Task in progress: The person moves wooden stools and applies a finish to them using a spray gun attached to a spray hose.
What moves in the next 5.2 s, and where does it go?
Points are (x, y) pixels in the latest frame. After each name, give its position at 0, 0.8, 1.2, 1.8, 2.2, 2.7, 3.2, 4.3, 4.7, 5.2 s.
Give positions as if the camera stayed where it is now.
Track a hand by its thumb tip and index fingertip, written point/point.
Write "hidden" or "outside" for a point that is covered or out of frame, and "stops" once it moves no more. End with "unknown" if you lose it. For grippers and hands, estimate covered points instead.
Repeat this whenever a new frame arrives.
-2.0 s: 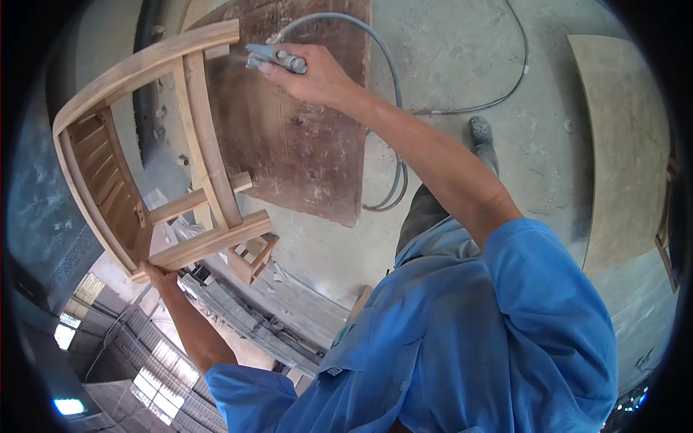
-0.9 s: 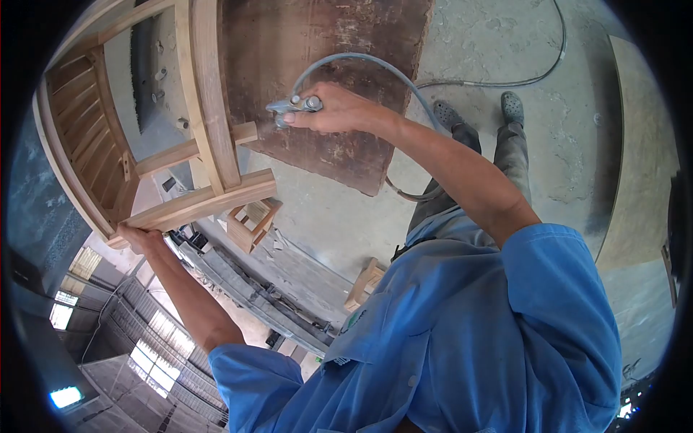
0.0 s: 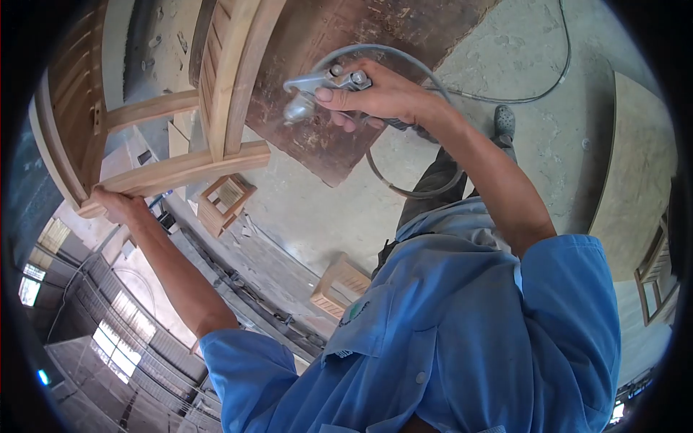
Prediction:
slatted wooden stool: (152, 92) (281, 25) (281, 25) (281, 25) (281, 25) (281, 25) (281, 25) (281, 25) (281, 25) (264, 43)
metal spray gun: (323, 87) (490, 167) (631, 201) hidden hidden (646, 142) (625, 129) (542, 99) (530, 145) (564, 117)
gray spray hose: (435, 78) (585, 128) hidden hidden hidden hidden hidden (596, 116) (599, 130) (624, 130)
brown square turntable board: (346, 65) (346, 65) (346, 65) (435, 28) (425, 8) (409, 11) (394, 10) stops
left hand: (100, 182)/(110, 191) (272, 176)/(264, 177) (482, 133)/(479, 129) (472, 152)/(463, 146) (443, 159)/(435, 155) (426, 157)/(417, 157) (432, 181)/(418, 182) (450, 217)/(446, 208) (372, 217)/(369, 209) (270, 154)/(246, 157)
right hand: (315, 100)/(327, 108) (496, 190)/(473, 151) (627, 228)/(625, 178) (660, 288)/(672, 237) unknown

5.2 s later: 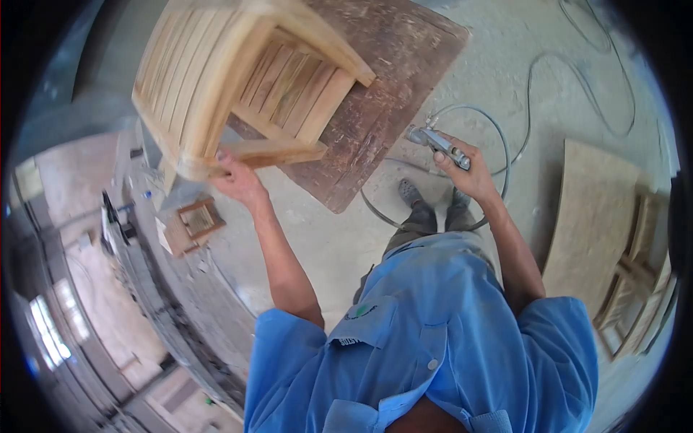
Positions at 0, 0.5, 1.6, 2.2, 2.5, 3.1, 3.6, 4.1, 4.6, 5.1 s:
slatted wooden stool: (244, 87) (200, 70) (193, 64) (210, 58) (236, 50) (249, 27) (249, 27) (267, 21) (283, 18) (290, 15)
metal spray gun: (440, 146) (448, 137) (382, 162) (562, 8) hidden outside outside outside outside outside
gray spray hose: (505, 146) (510, 148) (458, 140) hidden hidden hidden outside outside outside outside
left hand: (222, 152)/(210, 156) (113, 111)/(125, 118) (101, 100)/(115, 107) (109, 107)/(122, 109) (179, 134)/(180, 135) (177, 126)/(176, 133) outside outside outside outside
right hand: (435, 156)/(434, 138) (448, 155)/(440, 131) (384, 181)/(378, 148) (554, 32)/outside unknown

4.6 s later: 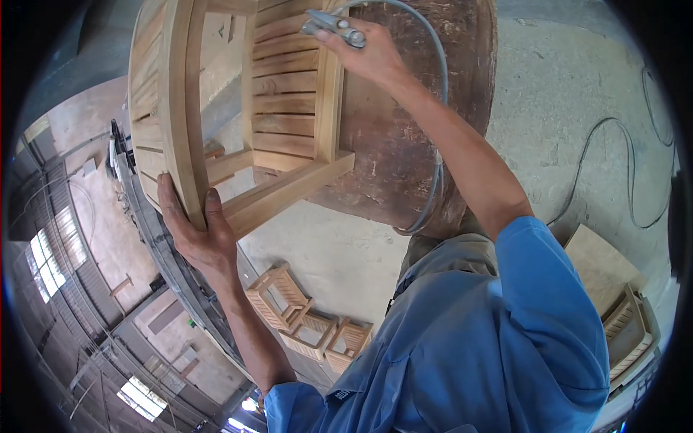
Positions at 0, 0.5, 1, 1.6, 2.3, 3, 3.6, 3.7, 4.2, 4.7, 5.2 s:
slatted wooden stool: (238, 103) (243, 106) (260, 104) (296, 79) (328, 80) (380, 71) (382, 32) stops
metal spray gun: (334, 27) (318, 29) (412, 136) (423, 260) (458, 217) (449, 244) (518, 392) (513, 407) (521, 337) (524, 379) (490, 357)
gray spray hose: (444, 70) (425, 70) (459, 239) (418, 345) (440, 323) (486, 269) (532, 416) outside (554, 368) (547, 410) (520, 400)
brown square turntable board: (395, 124) (395, 124) (395, 124) (395, 124) (395, 124) (395, 124) (420, 163) (418, 162) (423, 167) (419, 159) (413, 162)
left hand: (207, 192)/(165, 178) (212, 188)/(176, 172) (229, 178)/(197, 156) (191, 157)/(184, 123) (235, 150)/(200, 113) (291, 189)/(260, 156) (434, 250)/(428, 230) (433, 250)/(427, 229) (437, 248)/(431, 229) (443, 248)/(436, 228) (442, 254)/(438, 233)
right hand: (316, 37)/(326, 30) (301, 27)/(300, 13) (426, 122)/(401, 131) (449, 264)/(410, 249) (470, 216)/(449, 203) (448, 245)/(442, 245) (500, 399)/(532, 382) (496, 407)/(525, 403) (511, 340)/(524, 330) (514, 377)/(529, 378) (482, 354)/(494, 357)

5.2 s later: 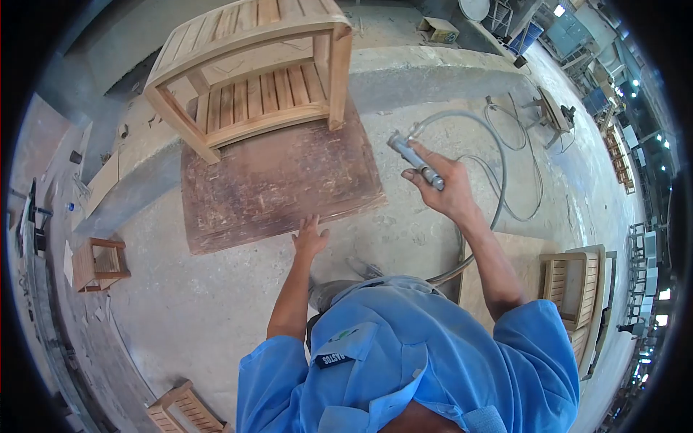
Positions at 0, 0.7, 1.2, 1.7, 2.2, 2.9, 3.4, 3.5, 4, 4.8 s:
slatted wooden stool: (254, 74) (254, 74) (254, 74) (250, 66) (233, 65) (214, 66) (215, 59) (215, 60) (226, 56) (229, 57)
metal spray gun: (416, 160) (368, 68) (405, 148) (416, 95) (337, 37) (319, 20) (354, 62) (326, 74) (320, 71) outside
gray spray hose: (504, 168) (445, 88) (394, 256) (456, 99) (370, 23) (357, 19) (398, 69) (376, 75) (367, 58) outside
brown square turntable board: (279, 173) (276, 176) (274, 171) (279, 158) stops
left hand: (325, 233)/(314, 215) (253, 260)/(239, 240) (189, 204)/(190, 203) (186, 113)/(179, 114) (174, 88)/(167, 98) (157, 90)/(151, 98) (154, 81)/(145, 103) (158, 79)/(147, 100) (173, 98)/(160, 102) (216, 131)/(196, 132)
right hand: (408, 176)/(413, 143) (348, 83)/(370, 55) (405, 147)/(404, 148) (417, 94)/(412, 96) (343, 36)/(334, 38) (317, 21)/(315, 22) (349, 61)/(353, 58) (324, 77)/(323, 71) (320, 77)/(317, 71) outside

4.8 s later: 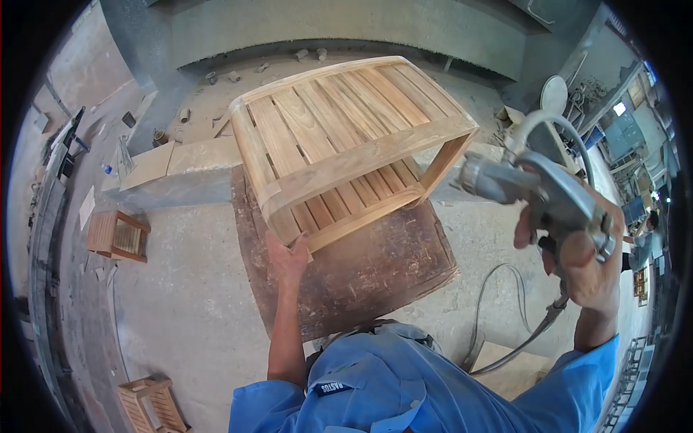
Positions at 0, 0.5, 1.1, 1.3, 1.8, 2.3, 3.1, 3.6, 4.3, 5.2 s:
slatted wooden stool: (346, 152) (338, 149) (340, 143) (373, 143) (438, 158) (460, 182) (594, 276) (586, 305) stops
metal spray gun: (539, 195) (506, 171) (478, 166) (524, 179) (588, 237) (550, 336) (568, 313) (593, 320) (515, 330) (584, 317)
gray spray hose: (583, 152) (557, 128) (529, 119) (568, 149) (609, 274) (562, 368) (587, 306) (609, 314) (543, 323) (598, 315)
left hand: (305, 234)/(281, 224) (304, 230)/(281, 221) (303, 231)/(277, 220) (303, 232)/(278, 218) (299, 220)/(284, 216) (304, 191)/(288, 188) (463, 259)/(442, 244) (425, 285)/(409, 275) (371, 404)/(369, 406) (388, 362)/(381, 358)
right hand: (585, 256)/(526, 170) (533, 221)/(492, 143) (522, 214)/(461, 144) (544, 217)/(512, 166) (591, 244)/(580, 224) (557, 343)/(544, 329) (577, 323)/(564, 300) (598, 335)/(588, 303) (513, 340)/(510, 321) (583, 331)/(583, 306)

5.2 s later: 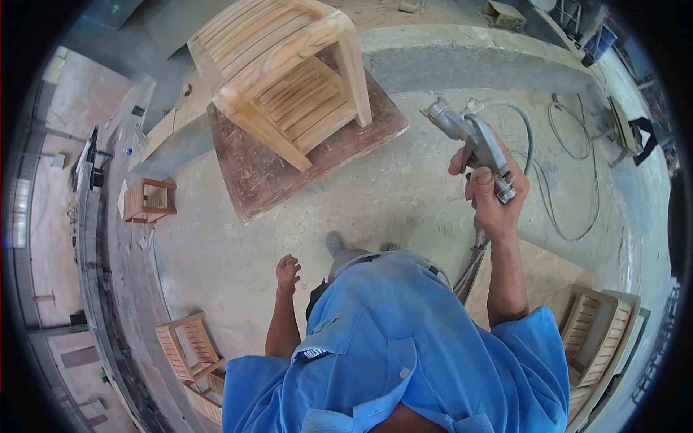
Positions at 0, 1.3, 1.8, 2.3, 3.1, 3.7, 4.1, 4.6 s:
slatted wooden stool: (284, 81) (296, 55) (308, 42) (262, 54) (241, 43) (242, 36) (240, 26) (237, 31)
metal spray gun: (474, 143) (428, 178) (442, 177) (398, 141) (342, 100) (333, 33) (328, 22) (301, 27)
gray spray hose: (530, 139) (480, 200) (493, 211) (450, 154) (411, 120) (398, 35) (367, 6) (342, 8)
left hand: (295, 259)/(293, 255) (245, 120)/(234, 118) (208, 72)/(207, 74) (176, 37)/(180, 53) (167, 45)/(176, 58) (164, 51)/(163, 55) (158, 41)/(153, 45) (166, 41)/(154, 46)
right hand: (474, 174)/(475, 123) (422, 184)/(420, 178) (435, 183)/(439, 165) (392, 151)/(397, 133) (340, 115)/(345, 91) (331, 46)/(334, 25) (328, 27)/(326, 19) (300, 32)/(297, 23)

